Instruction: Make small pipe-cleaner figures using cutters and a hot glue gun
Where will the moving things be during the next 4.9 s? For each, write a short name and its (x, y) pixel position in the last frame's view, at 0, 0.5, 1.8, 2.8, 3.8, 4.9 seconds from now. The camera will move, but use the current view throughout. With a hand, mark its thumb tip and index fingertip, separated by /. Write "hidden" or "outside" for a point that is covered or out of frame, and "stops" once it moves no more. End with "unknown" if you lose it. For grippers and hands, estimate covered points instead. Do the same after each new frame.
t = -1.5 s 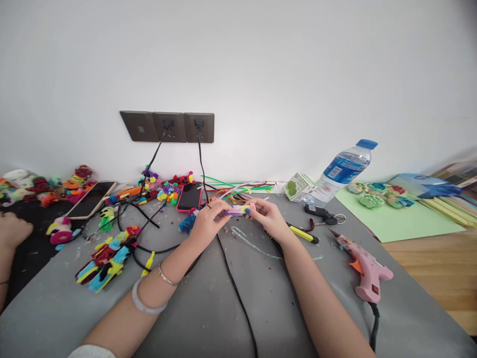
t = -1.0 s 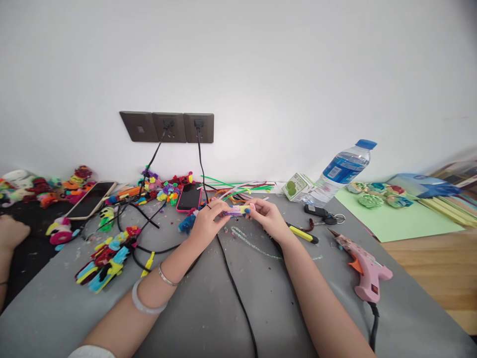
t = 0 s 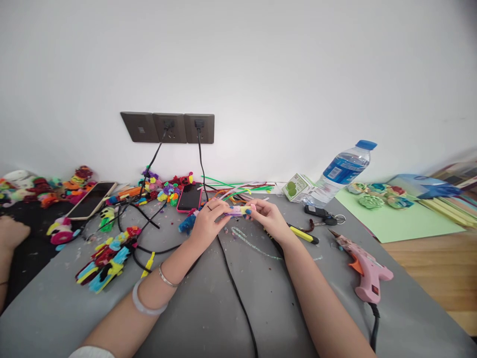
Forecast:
left hand: (230, 214)/(232, 213) (231, 214)/(233, 214) (229, 210)/(229, 203) stops
right hand: (247, 207)/(245, 210) (248, 207)/(245, 210) (248, 208)/(247, 203) (246, 210)/(244, 207) (248, 209)/(246, 200) (346, 272)/(367, 292)

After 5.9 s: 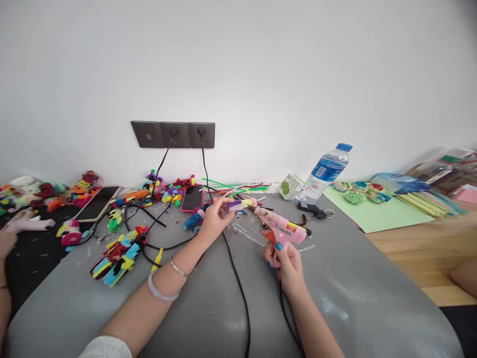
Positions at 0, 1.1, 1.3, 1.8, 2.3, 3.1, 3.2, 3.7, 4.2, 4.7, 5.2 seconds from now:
pink hot glue gun: (282, 227) (268, 228) (268, 228) (270, 227) (269, 227) (286, 227) (286, 227) (288, 226) (291, 225) (376, 246) (363, 257)
right hand: (276, 241)/(261, 237) (265, 241)/(256, 245) (265, 241)/(258, 248) (265, 241)/(262, 254) (262, 241)/(258, 246) (280, 240)/(268, 240) (280, 240)/(267, 238) (282, 239)/(269, 236) (286, 238)/(270, 234) (369, 252)/(342, 240) (354, 256)/(352, 254)

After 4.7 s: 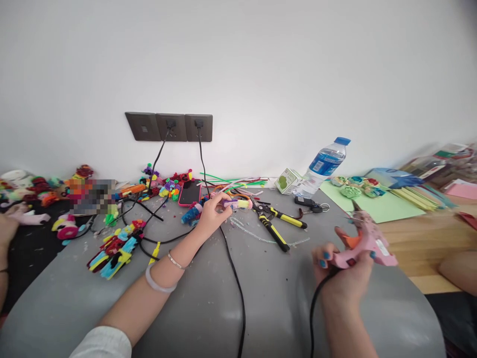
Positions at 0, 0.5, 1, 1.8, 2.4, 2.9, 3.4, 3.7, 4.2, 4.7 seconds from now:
pink hot glue gun: (370, 239) (357, 249) (355, 246) stops
right hand: (362, 245)/(337, 233) (348, 248)/(346, 247) (343, 257)/(368, 269) (370, 268)/(369, 289) (370, 266)/(370, 289) (372, 268)/(370, 289) stops

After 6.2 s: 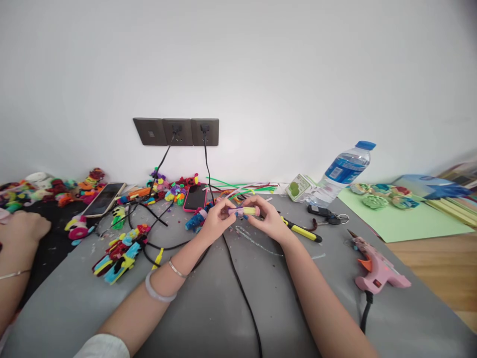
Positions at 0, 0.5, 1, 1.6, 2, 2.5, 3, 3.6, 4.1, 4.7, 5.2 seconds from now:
right hand: (247, 216)/(244, 208) (245, 216)/(246, 212) (246, 218)/(247, 214) (245, 216)/(248, 214) (246, 215)/(250, 213) (251, 208)/(248, 207) (264, 197)/(263, 200) (271, 197)/(256, 202) (261, 201)/(258, 207) (264, 200)/(265, 210) (260, 201)/(262, 205)

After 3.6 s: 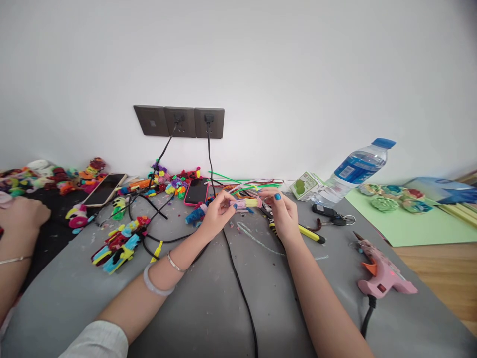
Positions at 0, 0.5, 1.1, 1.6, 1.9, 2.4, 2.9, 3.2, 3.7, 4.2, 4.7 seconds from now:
pink, purple and yellow pipe-cleaner figure: (247, 204) (247, 203) (246, 203) (245, 199) (243, 198) (244, 197) (243, 197) (242, 197) (241, 196) (238, 193) (238, 192)
left hand: (237, 205)/(233, 204) (236, 205)/(233, 204) (236, 205)/(233, 204) (235, 202)/(230, 202) (235, 201)/(230, 201) (235, 201)/(230, 202) (235, 200)/(229, 202) (235, 201)/(229, 201) (234, 200)/(228, 200) stops
right hand: (276, 194)/(259, 198) (264, 197)/(261, 204) (268, 196)/(268, 207) (263, 197)/(265, 202) (261, 199)/(255, 198) (259, 199)/(263, 199) (266, 196)/(268, 193) (267, 195)/(266, 192) (258, 199)/(257, 199) (256, 201)/(254, 195) (250, 207)/(246, 201)

